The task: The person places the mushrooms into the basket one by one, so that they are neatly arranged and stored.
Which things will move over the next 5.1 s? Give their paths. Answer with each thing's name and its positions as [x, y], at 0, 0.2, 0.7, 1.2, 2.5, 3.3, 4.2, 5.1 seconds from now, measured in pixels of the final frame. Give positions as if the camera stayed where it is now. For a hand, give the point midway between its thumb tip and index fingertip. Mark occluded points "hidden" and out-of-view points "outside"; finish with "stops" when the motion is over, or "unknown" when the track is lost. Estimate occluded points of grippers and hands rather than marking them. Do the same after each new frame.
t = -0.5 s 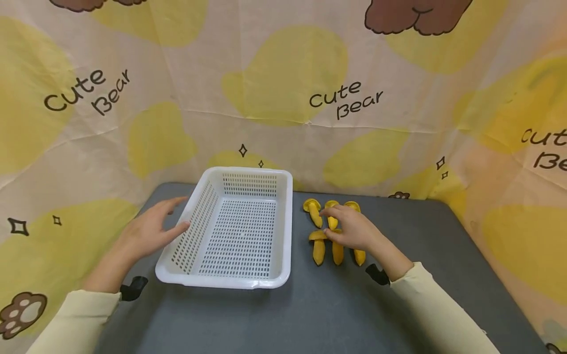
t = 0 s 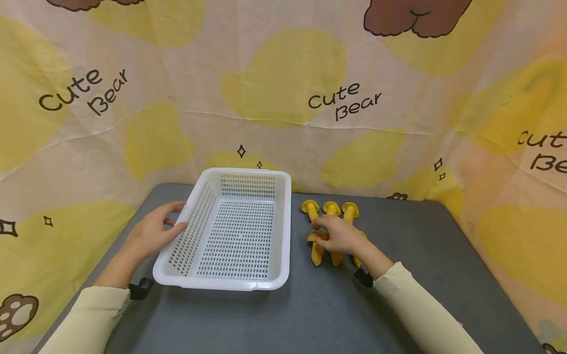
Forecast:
yellow toy mushroom: [317, 249] [317, 249] [316, 249] [315, 248] [303, 208] [256, 191] [220, 192] [220, 211]
right hand: [310, 235] [309, 236] [308, 239] [308, 238] [297, 198] [252, 180] [219, 181] [216, 201]

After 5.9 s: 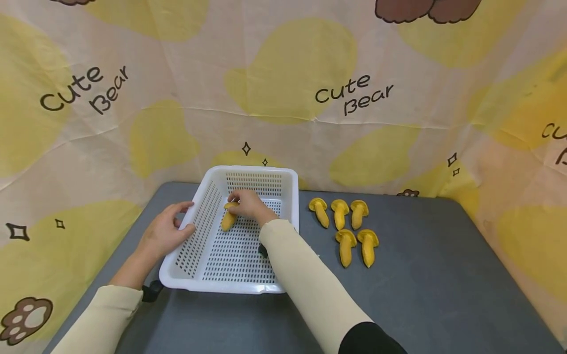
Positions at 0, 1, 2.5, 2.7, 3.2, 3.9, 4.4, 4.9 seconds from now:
right hand: [225, 206] [220, 197] [250, 175] [258, 178] [283, 186] [316, 207] [333, 223] [338, 233]

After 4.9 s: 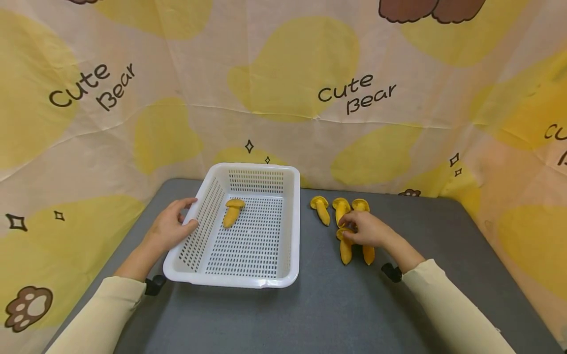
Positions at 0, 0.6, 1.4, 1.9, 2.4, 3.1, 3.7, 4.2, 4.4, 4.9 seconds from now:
yellow toy mushroom: [346, 247] [344, 246] [339, 243] [335, 232] [326, 222] [314, 207] [294, 196] [278, 192] [273, 193] [257, 188]
right hand: [338, 231] [337, 233] [336, 227] [333, 217] [326, 210] [318, 196] [299, 185] [282, 181] [274, 180] [256, 176]

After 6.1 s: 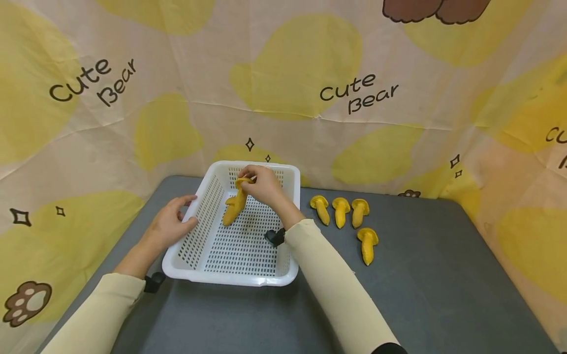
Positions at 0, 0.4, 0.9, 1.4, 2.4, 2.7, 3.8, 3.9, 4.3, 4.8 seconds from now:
yellow toy mushroom: [242, 195] [241, 200] [249, 208] stops
right hand: [236, 181] [239, 187] [246, 197] [249, 200] [247, 200] [247, 199] [244, 184] [244, 183] [246, 182] [255, 180]

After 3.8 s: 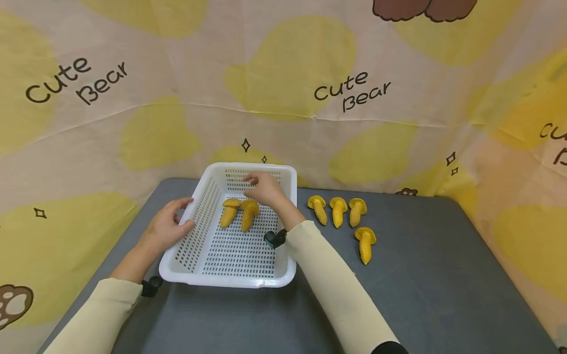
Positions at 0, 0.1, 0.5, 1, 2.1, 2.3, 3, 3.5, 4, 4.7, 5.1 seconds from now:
right hand: [240, 186] [240, 186] [242, 185] [251, 182] [295, 189] [302, 190] [331, 201] [347, 212] [355, 226] [354, 230] [354, 231]

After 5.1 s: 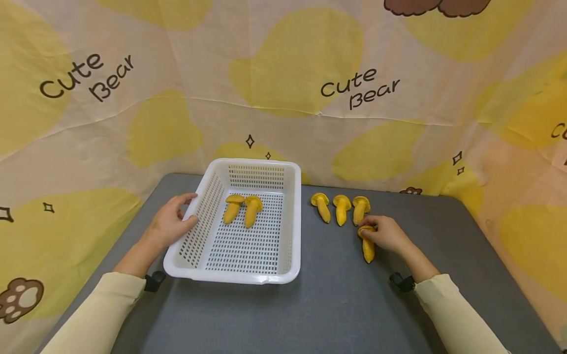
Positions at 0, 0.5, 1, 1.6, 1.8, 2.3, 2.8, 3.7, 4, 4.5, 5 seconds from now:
yellow toy mushroom: [368, 245] [367, 244] [365, 240] [359, 233] [355, 227] [341, 218] [329, 211] [295, 201] [286, 202] [277, 208] [274, 209]
right hand: [357, 230] [357, 229] [356, 225] [351, 217] [347, 211] [334, 202] [323, 194] [289, 186] [279, 189] [268, 195] [264, 195]

